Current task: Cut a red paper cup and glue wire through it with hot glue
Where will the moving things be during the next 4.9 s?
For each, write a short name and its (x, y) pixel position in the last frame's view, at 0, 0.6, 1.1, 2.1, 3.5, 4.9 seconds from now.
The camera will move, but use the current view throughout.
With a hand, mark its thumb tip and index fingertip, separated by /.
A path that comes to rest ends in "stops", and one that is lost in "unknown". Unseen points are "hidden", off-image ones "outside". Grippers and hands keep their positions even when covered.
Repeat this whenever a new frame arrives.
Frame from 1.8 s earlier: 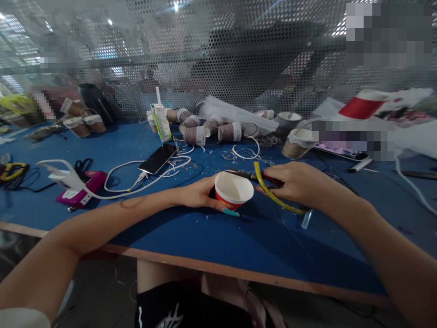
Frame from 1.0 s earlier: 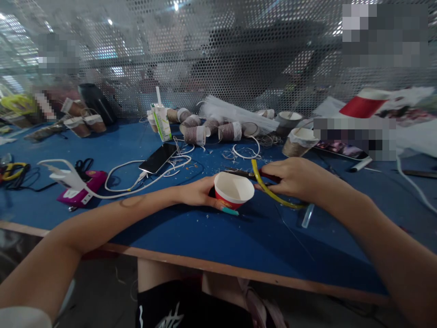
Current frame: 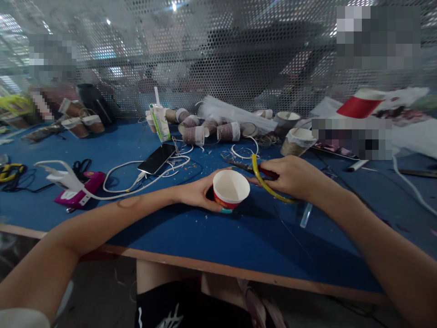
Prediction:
red and white paper cup: (230, 190) (232, 191) (232, 191) (233, 190) (234, 191) (222, 172)
scissors with red and yellow handles: (259, 173) (262, 176) (261, 176) (257, 176) (263, 177) (272, 169)
left hand: (224, 214)/(237, 170) (228, 212)/(239, 178) (228, 212)/(240, 179) (228, 210)/(238, 179) (228, 213)/(240, 179) (232, 184)/(226, 166)
right hand: (251, 175)/(267, 179) (257, 181)/(272, 182) (258, 181)/(274, 183) (258, 178)/(267, 181) (258, 183)/(275, 186) (252, 169)/(274, 180)

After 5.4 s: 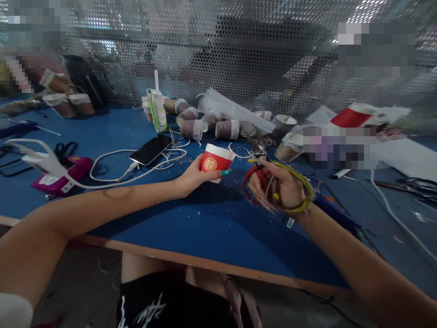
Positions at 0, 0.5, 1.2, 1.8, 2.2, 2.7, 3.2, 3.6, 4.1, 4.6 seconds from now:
red and white paper cup: (216, 163) (221, 165) (222, 168) (221, 164) (221, 163) (226, 168) (223, 175) stops
scissors with red and yellow handles: (264, 167) (259, 173) (257, 172) (271, 164) (261, 170) (256, 172) (257, 172) (267, 171) (263, 173) (261, 174)
left hand: (225, 173)/(216, 158) (229, 185)/(221, 160) (229, 189)/(221, 163) (227, 181)/(219, 158) (224, 183)/(216, 148) (226, 189)/(222, 153) (216, 197)/(225, 152) (216, 198)/(225, 149) (223, 198)/(221, 161) (226, 202)/(225, 168)
right hand: (260, 159)/(258, 187) (248, 176)/(261, 179) (250, 175)/(266, 178) (258, 163)/(274, 175) (245, 170)/(266, 182) (240, 171)/(252, 186) (242, 168)/(257, 184) (251, 163)/(271, 178) (250, 173)/(268, 179) (250, 177)/(270, 182)

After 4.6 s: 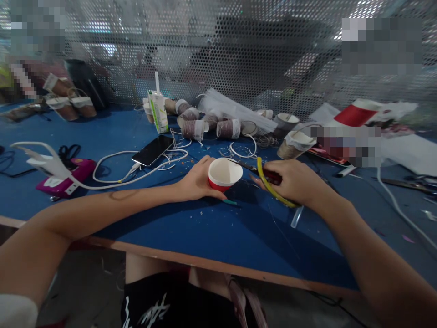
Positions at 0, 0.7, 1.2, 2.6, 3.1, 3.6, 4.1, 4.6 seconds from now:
red and white paper cup: (225, 175) (225, 177) (228, 179) (228, 181) (228, 182) (230, 183) stops
left hand: (229, 202)/(227, 168) (230, 202)/(226, 171) (230, 201)/(231, 170) (227, 198)/(232, 175) (227, 196)/(233, 177) (227, 197)/(234, 177) (228, 198)/(235, 178) (228, 200)/(236, 180)

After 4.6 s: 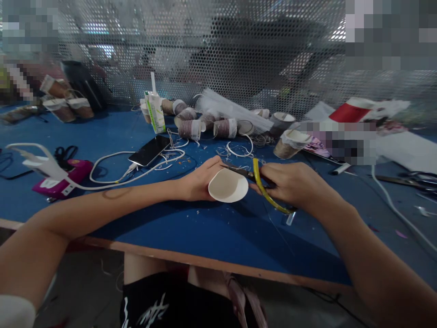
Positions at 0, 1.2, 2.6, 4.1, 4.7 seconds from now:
scissors with red and yellow handles: (258, 179) (267, 163) (260, 171) stops
left hand: (224, 199)/(233, 179) (224, 199)/(234, 164) (227, 202)/(234, 173) (228, 201)/(235, 170) (227, 201)/(236, 170)
right hand: (250, 180)/(262, 184) (259, 161)/(274, 174) (251, 173)/(267, 180) (251, 174)/(265, 176) (249, 172)/(265, 175)

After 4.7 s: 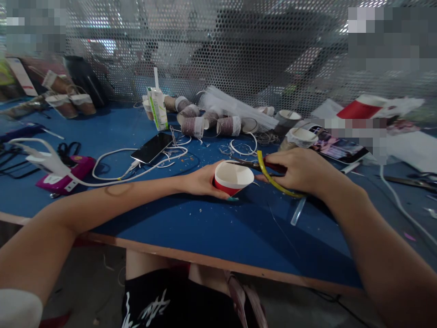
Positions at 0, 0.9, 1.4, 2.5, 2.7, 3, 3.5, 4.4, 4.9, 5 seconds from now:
red and white paper cup: (233, 179) (230, 175) (218, 159) (219, 165) (222, 166) stops
scissors with red and yellow handles: (264, 167) (272, 160) (261, 168) (259, 166) (261, 166) (259, 167) (257, 165) (258, 162) stops
left hand: (231, 200)/(241, 168) (230, 195)/(237, 164) (229, 169)/(224, 153) (217, 189)/(222, 143) (217, 185)/(223, 146) (226, 189)/(226, 156) (226, 189)/(227, 157) (225, 188)/(228, 159) stops
right hand: (254, 171)/(270, 175) (255, 160)/(280, 167) (243, 153)/(258, 177) (243, 162)/(263, 178) (246, 162)/(266, 176) (256, 172)/(266, 175) (255, 169)/(265, 177) (251, 165)/(267, 172) (249, 165)/(264, 170) (249, 166)/(263, 170)

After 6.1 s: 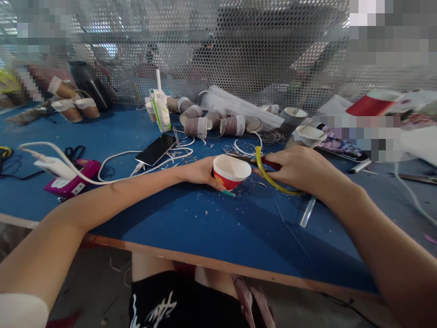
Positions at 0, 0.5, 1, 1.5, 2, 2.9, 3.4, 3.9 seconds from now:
red and white paper cup: (231, 172) (231, 173) (233, 175) (233, 176) (235, 178) stops
scissors with red and yellow handles: (262, 162) (261, 163) (262, 165) (261, 165) (261, 165) (272, 170) stops
left hand: (226, 193)/(244, 163) (234, 197)/(239, 165) (231, 198)/(243, 168) (229, 198)/(245, 171) (227, 199)/(247, 177) (232, 201)/(248, 171) (231, 200)/(247, 174) (229, 201)/(247, 177)
right hand: (256, 168)/(270, 171) (257, 168)/(266, 172) (256, 167)/(266, 174) (259, 167)/(267, 176) (262, 169)/(270, 173) (261, 173)/(283, 182) (262, 172)/(282, 184) (260, 173)/(275, 178)

